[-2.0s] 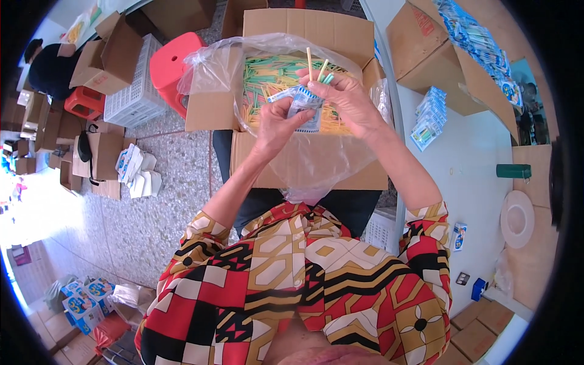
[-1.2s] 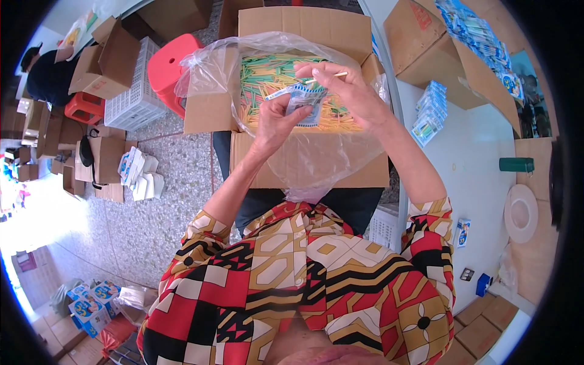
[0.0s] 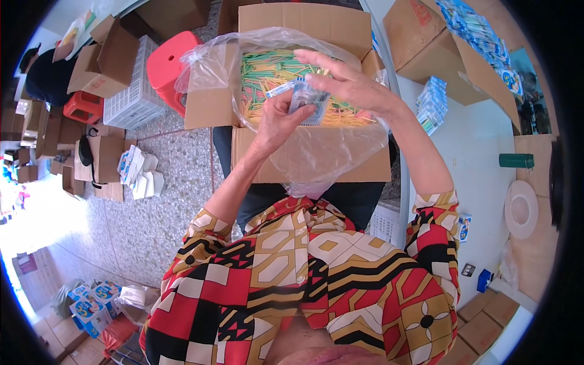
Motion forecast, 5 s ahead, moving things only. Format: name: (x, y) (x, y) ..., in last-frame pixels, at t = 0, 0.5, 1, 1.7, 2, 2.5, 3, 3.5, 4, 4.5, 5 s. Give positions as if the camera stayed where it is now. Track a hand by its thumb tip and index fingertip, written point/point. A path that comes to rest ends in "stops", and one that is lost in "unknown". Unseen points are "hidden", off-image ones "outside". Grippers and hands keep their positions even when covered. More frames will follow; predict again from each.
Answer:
small blue-and-white plastic packet: (309, 100) (317, 95) (378, 98) (422, 123) stops
small blue-and-white plastic packet: hidden hidden hidden hidden hidden (291, 94) (328, 101) (314, 112) (309, 111) (300, 107) (279, 121)
bunch of thin colored straws: (316, 86) (319, 96) (374, 102) (419, 125) (419, 125) (419, 125) hidden hidden hidden hidden hidden
left hand: (310, 108)/(310, 101) (311, 99)/(315, 96) (309, 107)/(314, 98) (275, 98)/(270, 87) (283, 104)/(272, 84) (284, 96)/(275, 89) (316, 103)/(311, 106) (311, 120)/(306, 114) (310, 120)/(307, 119) (306, 116)/(304, 110) (287, 127)/(285, 116)
right hand: (311, 78)/(298, 58) (338, 91)/(333, 86) (395, 101)/(393, 96) (436, 126)/(437, 123) (439, 129)/(442, 125) (440, 127)/(441, 121) (342, 93)/(343, 88) (322, 102)/(319, 94) (318, 102)/(314, 87) (325, 111)/(324, 90) (314, 82)/(313, 76)

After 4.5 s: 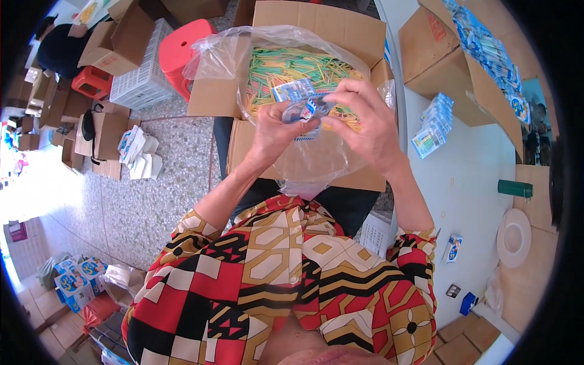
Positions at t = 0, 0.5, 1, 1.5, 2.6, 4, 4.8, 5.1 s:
small blue-and-white plastic packet: (307, 113) (284, 123) (262, 122) (264, 120) (269, 123) (304, 128) (315, 126) (325, 124)
small blue-and-white plastic packet: hidden hidden hidden hidden hidden hidden (304, 113) (319, 111)
bunch of thin colored straws: hidden hidden hidden (293, 61) (321, 65) (316, 108) (323, 110) (329, 121)
left hand: (312, 122)/(310, 115) (292, 130)/(291, 119) (269, 127)/(267, 115) (271, 126)/(269, 115) (278, 129)/(277, 117) (311, 135)/(311, 125) (316, 135)/(320, 126) (319, 130)/(325, 124)
right hand: (332, 121)/(333, 100) (324, 89)/(324, 83) (303, 69)/(297, 60) (291, 65)/(289, 57) (319, 62)/(318, 62) (322, 110)/(316, 95) (339, 117)/(337, 109) (350, 122)/(350, 116)

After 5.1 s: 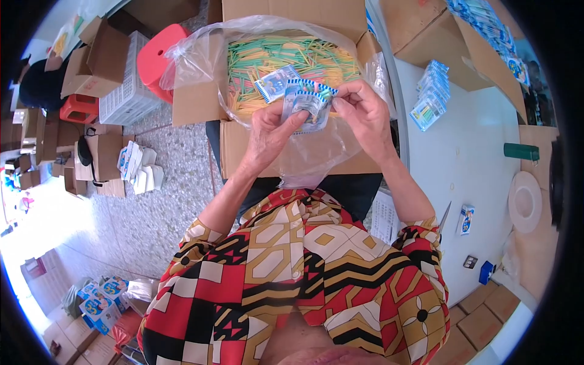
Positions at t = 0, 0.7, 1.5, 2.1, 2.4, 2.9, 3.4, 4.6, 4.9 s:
small blue-and-white plastic packet: (308, 108) (272, 115) (276, 112) (296, 113) (298, 112) (300, 113) (302, 112) (424, 112) (422, 116)
small blue-and-white plastic packet: (301, 95) (270, 105) (276, 101) hidden hidden hidden (291, 95) (296, 107) (306, 111)
bunch of thin colored straws: (313, 104) (275, 115) (280, 114) hidden hidden hidden hidden hidden hidden
small bunch of green and yellow straws: hidden hidden (323, 53) (326, 87) (314, 91) (320, 86) (318, 92) (420, 112) (418, 116)
left hand: (304, 115)/(310, 108) (272, 121)/(277, 116) (275, 118)/(281, 113) (291, 122)/(295, 116) (296, 122)/(297, 117) (298, 124)/(302, 117) (295, 118)/(304, 110) (287, 106)/(298, 108) (298, 108)/(308, 110)
right hand: (335, 102)/(334, 95) (311, 57)/(316, 53) (321, 59)/(327, 57) (347, 85)/(338, 73) (333, 93)/(313, 78) (315, 92)/(311, 84) (334, 88)/(324, 71) (435, 109)/(434, 102) (434, 115)/(435, 113)

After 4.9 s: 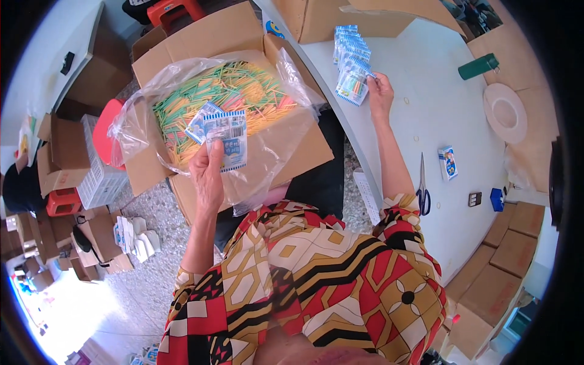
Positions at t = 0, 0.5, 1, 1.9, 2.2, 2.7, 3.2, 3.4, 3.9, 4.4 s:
small blue-and-white plastic packet: (225, 141) (233, 145) (244, 136) (240, 143) (235, 146) (239, 144) (236, 153) (240, 155) (230, 154) (228, 150)
left hand: (216, 142)/(229, 138) (224, 147)/(235, 141) (234, 141)/(245, 136) (239, 158)/(237, 151) (240, 160)/(238, 156) (243, 163)/(241, 159) (241, 165)/(237, 165) (243, 167)/(238, 165) (238, 165)/(232, 165) (233, 163)/(227, 166)
right hand: (367, 78)/(368, 75) (346, 94)/(372, 75) (355, 87)/(379, 69) (248, 137)/(241, 126) (244, 149)/(228, 125) (244, 146)/(241, 134) (238, 157)/(229, 140) (246, 156)/(238, 144) (245, 158)/(230, 150) (241, 147)/(224, 136)

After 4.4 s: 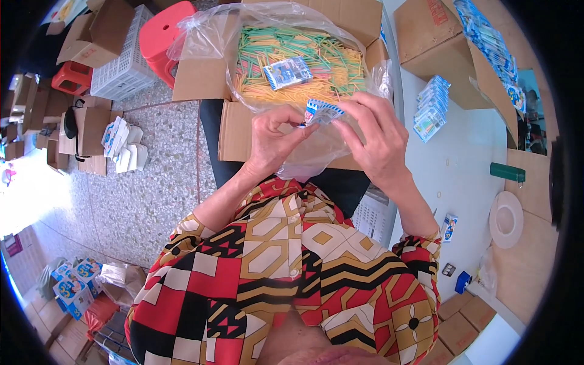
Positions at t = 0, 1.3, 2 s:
small blue-and-white plastic packet: (322, 115) (325, 130) (321, 130)
left hand: (311, 128)/(303, 128) (321, 141)/(316, 143) (315, 136)/(310, 140)
right hand: (342, 121)/(344, 103) (351, 129)/(350, 128) (344, 133)/(341, 128)

